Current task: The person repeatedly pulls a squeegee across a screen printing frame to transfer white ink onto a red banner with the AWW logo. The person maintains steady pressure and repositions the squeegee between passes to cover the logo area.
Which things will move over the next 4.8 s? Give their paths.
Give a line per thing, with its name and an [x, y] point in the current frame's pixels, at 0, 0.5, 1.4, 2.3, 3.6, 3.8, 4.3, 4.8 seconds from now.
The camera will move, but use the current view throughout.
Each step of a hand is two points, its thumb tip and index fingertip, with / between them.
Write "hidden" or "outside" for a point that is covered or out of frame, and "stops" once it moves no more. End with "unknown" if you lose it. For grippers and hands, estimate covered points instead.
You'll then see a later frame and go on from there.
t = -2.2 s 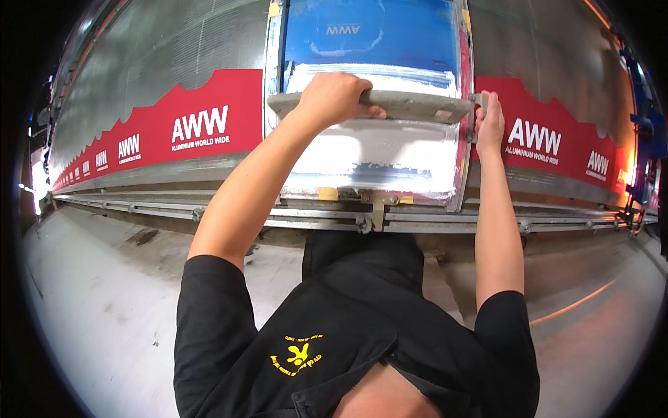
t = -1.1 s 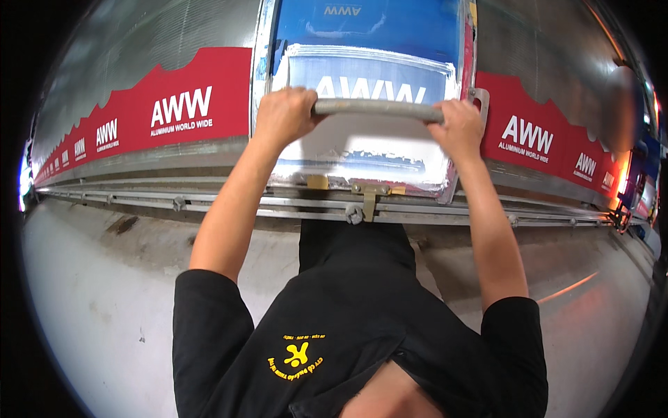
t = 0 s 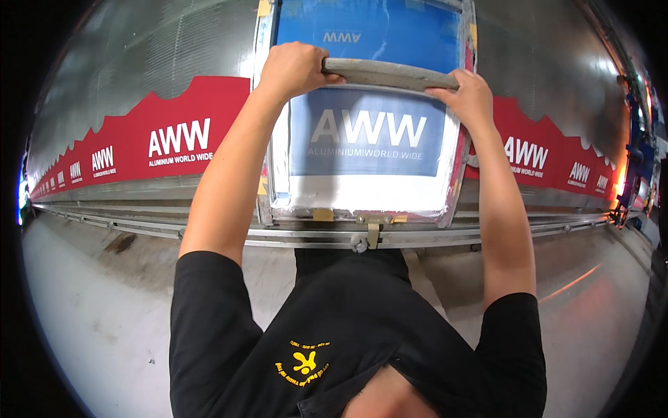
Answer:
long grey squeegee: [376, 73] [375, 172] [372, 190] [364, 104] [375, 207] [379, 165] [385, 80] [379, 178]
left hand: [342, 81]/[317, 68] [331, 184]/[306, 174] [332, 205]/[308, 189] [333, 112]/[335, 102] [336, 216]/[346, 196] [342, 175]/[347, 159] [343, 87]/[323, 78] [325, 182]/[321, 171]
right hand: [429, 92]/[452, 86] [420, 183]/[439, 171] [412, 202]/[436, 190] [473, 120]/[470, 119] [481, 120]/[479, 118] [482, 119]/[480, 117] [458, 92]/[469, 84] [430, 183]/[438, 175]

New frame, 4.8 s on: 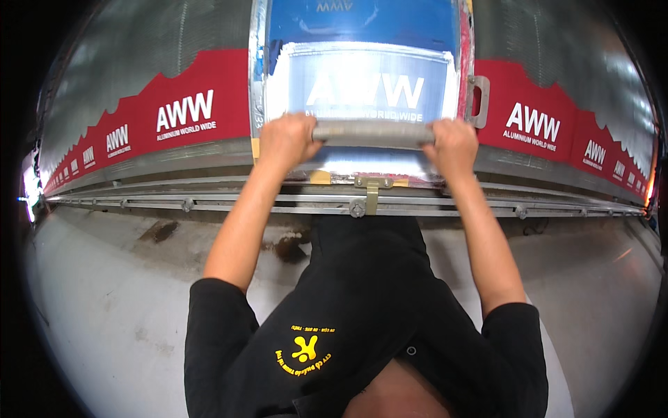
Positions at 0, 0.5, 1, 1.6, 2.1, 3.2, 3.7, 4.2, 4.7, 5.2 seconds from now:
long grey squeegee: [369, 132] [368, 174] [369, 40] [369, 59] [369, 122] [350, 62] [353, 197] [363, 177] [369, 133] [367, 51]
blue screen printing frame with metal border: [363, 65] [363, 65] [363, 65] [363, 65] [363, 65] [364, 73] [348, 93] [361, 79] [363, 71] [360, 67]
left hand: [316, 138]/[311, 126] [320, 182]/[301, 167] [335, 51]/[313, 39] [327, 77]/[299, 67] [326, 127]/[306, 119] [317, 73]/[321, 61] [314, 201]/[328, 183] [324, 185]/[334, 162] [322, 143]/[333, 121] [328, 61]/[315, 51]
right hand: [425, 139]/[432, 129] [428, 181]/[435, 166] [420, 56]/[443, 52] [419, 79]/[445, 71] [416, 128]/[435, 119] [473, 76]/[469, 80] [492, 81]/[485, 81] [484, 83]/[480, 82] [477, 78]/[477, 77] [437, 60]/[454, 48]

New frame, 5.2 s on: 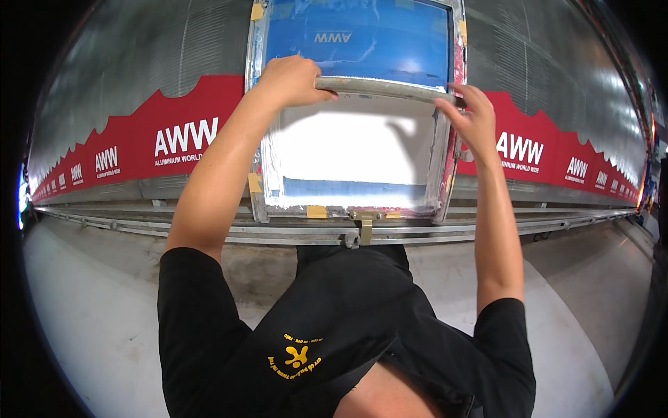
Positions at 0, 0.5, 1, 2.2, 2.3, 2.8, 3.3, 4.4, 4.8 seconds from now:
long grey squeegee: [369, 88] [369, 177] [364, 206] [374, 76] [375, 73] [366, 183] [358, 130] [367, 238] [368, 207]
blue screen printing frame with metal border: [357, 99] [357, 99] [357, 99] [357, 99] [357, 99] [357, 99] [357, 99] [360, 125] [358, 106]
left hand: [330, 98]/[316, 84] [320, 187]/[308, 167] [319, 214]/[298, 198] [334, 96]/[304, 83] [337, 86]/[307, 74] [329, 193]/[304, 180] [315, 149]/[288, 127] [328, 242]/[338, 223] [329, 219]/[338, 199]
right hand: [439, 101]/[455, 87] [423, 185]/[426, 173] [422, 211]/[429, 202] [426, 97]/[448, 92] [425, 89]/[446, 84] [409, 194]/[432, 185] [482, 124]/[477, 128] [494, 126]/[490, 123] [475, 116]/[472, 114]

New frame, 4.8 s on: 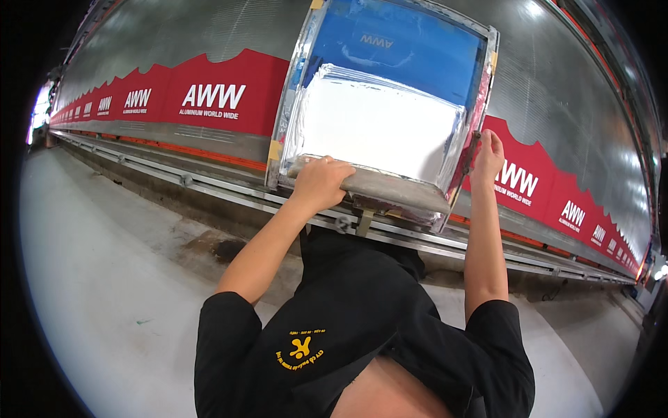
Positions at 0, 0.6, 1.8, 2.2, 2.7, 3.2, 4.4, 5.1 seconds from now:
long grey squeegee: [376, 187] [400, 80] [363, 206] [403, 80] [381, 142] [407, 75] [384, 96] [366, 179]
left hand: [338, 190]/[350, 173] [374, 83]/[375, 74] [318, 201]/[320, 182] [367, 86]/[345, 69] [344, 138]/[326, 124] [376, 76]/[352, 61] [350, 100]/[335, 83] [322, 174]/[345, 163]
right hand: [486, 133]/[485, 132] [484, 125]/[484, 125] [411, 225]/[416, 211] [440, 104]/[460, 106] [423, 161]/[438, 155] [442, 97]/[462, 98] [495, 138]/[494, 142] [490, 134]/[490, 132]

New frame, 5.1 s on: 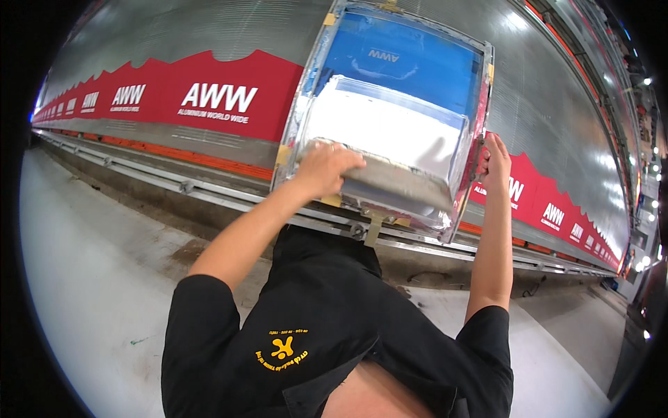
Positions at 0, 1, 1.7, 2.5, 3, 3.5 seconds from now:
long grey squeegee: [382, 179] [387, 178] [414, 91] [381, 210] [417, 85] [396, 152]
left hand: [337, 174]/[362, 163] [347, 175]/[362, 160] [378, 89]/[361, 78] [329, 206]/[335, 185] [386, 85]/[362, 71] [364, 145]/[341, 132]
right hand: [491, 136]/[489, 135] [485, 136]/[484, 134] [457, 110]/[469, 107] [425, 228]/[432, 215] [450, 110]/[465, 111] [436, 168]/[448, 159]

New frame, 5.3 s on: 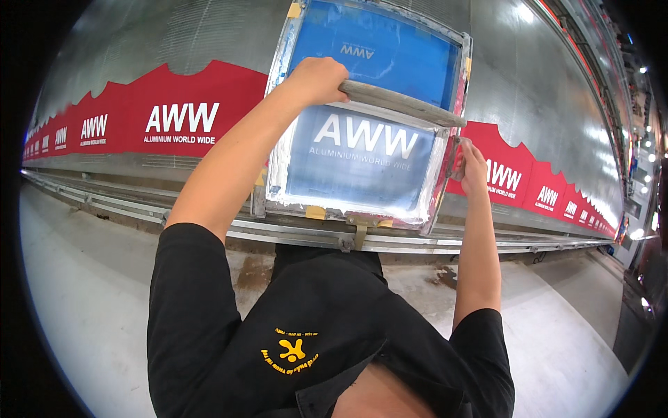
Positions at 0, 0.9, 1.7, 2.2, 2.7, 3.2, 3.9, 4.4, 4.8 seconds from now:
long grey squeegee: [382, 98] [381, 238] [398, 136] [404, 94] [378, 195] [390, 158] [384, 171] [406, 93] [386, 184]
blue screen printing frame with metal border: [368, 112] [380, 133] [372, 113] stops
left hand: [346, 100]/[337, 90] [344, 242]/[358, 226] [374, 138]/[377, 130] [365, 96]/[343, 82] [327, 198]/[326, 177] [349, 166]/[319, 147] [343, 169]/[322, 157] [370, 94]/[342, 79] [347, 182]/[329, 173]
right hand: [470, 140]/[464, 143] [487, 155]/[482, 152] [471, 138]/[473, 135] [448, 109]/[459, 102] [423, 210]/[430, 198] [434, 177]/[449, 171] [425, 180]/[439, 174] [439, 112]/[457, 113] [423, 194]/[439, 188]

